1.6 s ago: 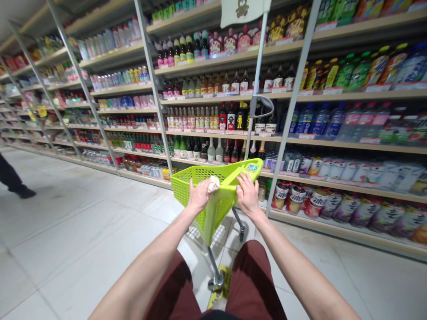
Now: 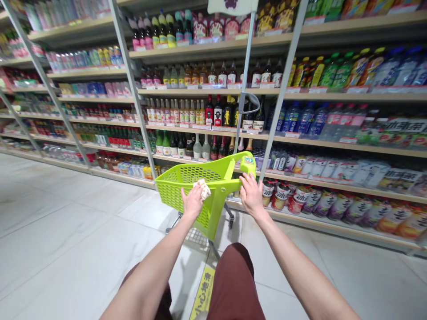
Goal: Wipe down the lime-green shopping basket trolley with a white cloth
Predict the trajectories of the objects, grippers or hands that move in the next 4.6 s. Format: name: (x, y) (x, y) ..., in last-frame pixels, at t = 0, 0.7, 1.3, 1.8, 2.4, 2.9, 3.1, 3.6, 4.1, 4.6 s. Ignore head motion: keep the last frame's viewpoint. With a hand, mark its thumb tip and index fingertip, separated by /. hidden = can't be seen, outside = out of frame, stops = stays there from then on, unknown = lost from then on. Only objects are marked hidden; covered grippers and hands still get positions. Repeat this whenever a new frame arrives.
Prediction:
lime-green shopping trolley: (203, 194) (199, 190) (199, 190) (199, 191) (200, 190) (200, 189) (200, 187) (198, 185) (200, 184) (201, 183)
white cloth: (203, 188) (221, 207) (223, 226) (229, 184) (222, 185) (219, 187) (215, 202) (211, 200) (205, 196) (200, 193)
left hand: (202, 198)/(207, 189) (217, 210)/(222, 204) (224, 222)/(223, 218) (209, 212)/(209, 200) (205, 218)/(206, 206) (207, 216)/(208, 204) (210, 217)/(212, 204) (203, 215)/(206, 202) (197, 214)/(200, 201) (192, 214)/(195, 203)
right hand: (243, 187)/(239, 177) (217, 215)/(218, 199) (220, 225)/(216, 225) (234, 192)/(227, 185) (227, 196)/(220, 191) (225, 200)/(218, 196) (221, 212)/(215, 209) (216, 211)/(211, 208) (211, 206)/(205, 202) (205, 204)/(200, 200)

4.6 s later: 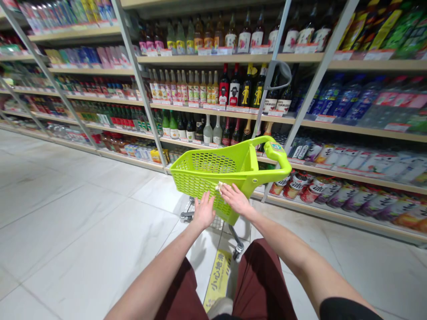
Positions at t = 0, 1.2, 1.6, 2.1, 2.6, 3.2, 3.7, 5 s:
white cloth: (220, 188) (199, 178) (192, 187) (177, 177) (173, 181) (187, 173) (195, 178) (239, 167)
left hand: (213, 210)/(214, 197) (194, 208)/(194, 194) (188, 205)/(188, 192) (176, 204)/(175, 191) (171, 203)/(170, 191) (181, 202)/(181, 189) (191, 201)/(192, 187) (215, 190)/(213, 174)
right hand: (226, 199)/(220, 194) (205, 190)/(198, 187) (197, 197)/(191, 194) (182, 188)/(178, 185) (178, 190)/(175, 188) (192, 188)/(186, 185) (201, 191)/(195, 188) (241, 175)/(236, 168)

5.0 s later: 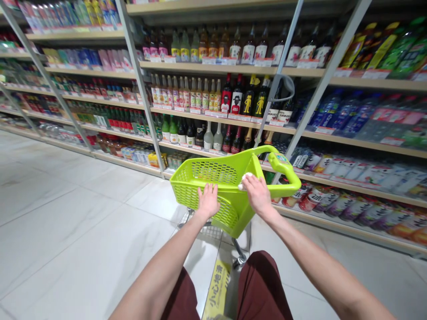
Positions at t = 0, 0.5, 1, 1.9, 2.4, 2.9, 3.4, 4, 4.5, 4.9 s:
lime-green shopping trolley: (223, 187) (232, 193) (233, 186) (237, 186) (238, 194) (238, 195) (238, 193) stops
white cloth: (245, 180) (259, 187) (254, 183) (227, 199) (215, 201) (229, 200) (225, 197) (227, 196) (206, 194) (225, 196)
left hand: (219, 202)/(217, 185) (199, 210)/(202, 192) (207, 211)/(208, 193) (224, 206)/(229, 187) (210, 204)/(218, 194) (222, 202)/(228, 193) (221, 200)/(225, 191) (223, 199)/(227, 190) (203, 200)/(209, 190) (220, 200)/(226, 190)
right hand: (247, 188)/(241, 181) (261, 197)/(254, 189) (255, 192)/(249, 184) (225, 207)/(225, 187) (255, 202)/(250, 190) (257, 202)/(248, 191) (255, 200)/(247, 187) (258, 198)/(253, 193) stops

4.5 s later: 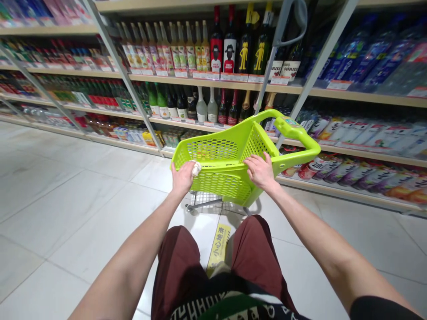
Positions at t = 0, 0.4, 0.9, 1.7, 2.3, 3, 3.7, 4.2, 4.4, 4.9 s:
white cloth: (196, 168) (216, 169) (204, 168) (223, 169) (213, 169) (229, 162) (238, 160) (259, 152) (248, 154) (246, 152)
left hand: (193, 174)/(199, 164) (210, 173)/(217, 163) (200, 173)/(205, 163) (217, 174)/(224, 164) (207, 174)/(214, 163) (227, 174)/(227, 154) (196, 170)/(195, 170) (200, 171)/(196, 175) (204, 172)/(199, 175) (197, 176)/(196, 177)
right hand: (248, 169)/(243, 162) (248, 171)/(243, 162) (250, 170)/(245, 163) (249, 169)/(245, 160) (244, 173)/(240, 162) (224, 167)/(230, 151) (244, 168)/(236, 161) (261, 162)/(255, 154) (252, 161)/(245, 156) (247, 160)/(241, 154)

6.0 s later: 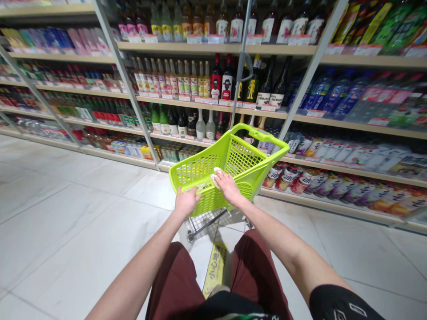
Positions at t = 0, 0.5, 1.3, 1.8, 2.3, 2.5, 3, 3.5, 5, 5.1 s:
lime-green shopping trolley: (219, 176) (217, 178) (208, 178) (212, 180) (213, 180) (213, 180) (213, 180) (213, 178) (220, 183) (220, 183)
white cloth: (216, 176) (228, 170) (215, 184) (215, 198) (218, 192) (205, 200) (193, 195) (212, 211) (211, 203) (195, 195)
left hand: (200, 193)/(197, 191) (195, 198)/(191, 204) (196, 211)/(197, 203) (197, 212)/(200, 201) (215, 200)/(212, 182) (205, 200)/(206, 189) (192, 202)/(191, 187) (204, 213)/(214, 205) (212, 203)/(208, 194) (199, 196)/(196, 191)
right hand: (221, 183)/(215, 178) (228, 180)/(223, 175) (215, 194)/(209, 191) (218, 207)/(211, 201) (221, 187)/(218, 189) (207, 199)/(206, 205) (208, 209)/(203, 206) (233, 208)/(232, 197) (219, 203)/(219, 199) (224, 201)/(222, 194)

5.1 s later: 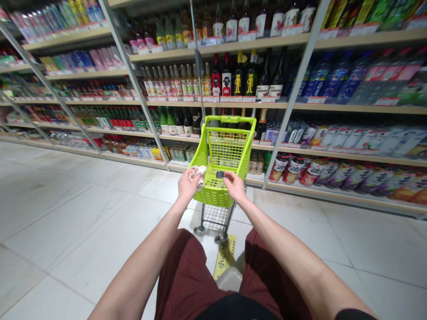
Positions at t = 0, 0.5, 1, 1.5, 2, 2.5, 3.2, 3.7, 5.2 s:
white cloth: (199, 175) (217, 188) (216, 184) (231, 185) (221, 185) (203, 210) (203, 180) (213, 181) (221, 218)
left hand: (202, 176)/(199, 172) (212, 194)/(218, 188) (212, 190)/(218, 184) (225, 191)/(233, 186) (216, 192)/(222, 183) (208, 206)/(208, 204) (192, 205)/(192, 207) (203, 211)/(202, 210) (224, 221)/(227, 216)
right hand: (224, 179)/(223, 175) (235, 184)/(230, 177) (233, 186)/(229, 179) (241, 182)/(237, 175) (236, 184)/(232, 176) (208, 220)/(202, 203) (198, 195)/(192, 195) (208, 199)/(202, 200) (224, 208)/(223, 208)

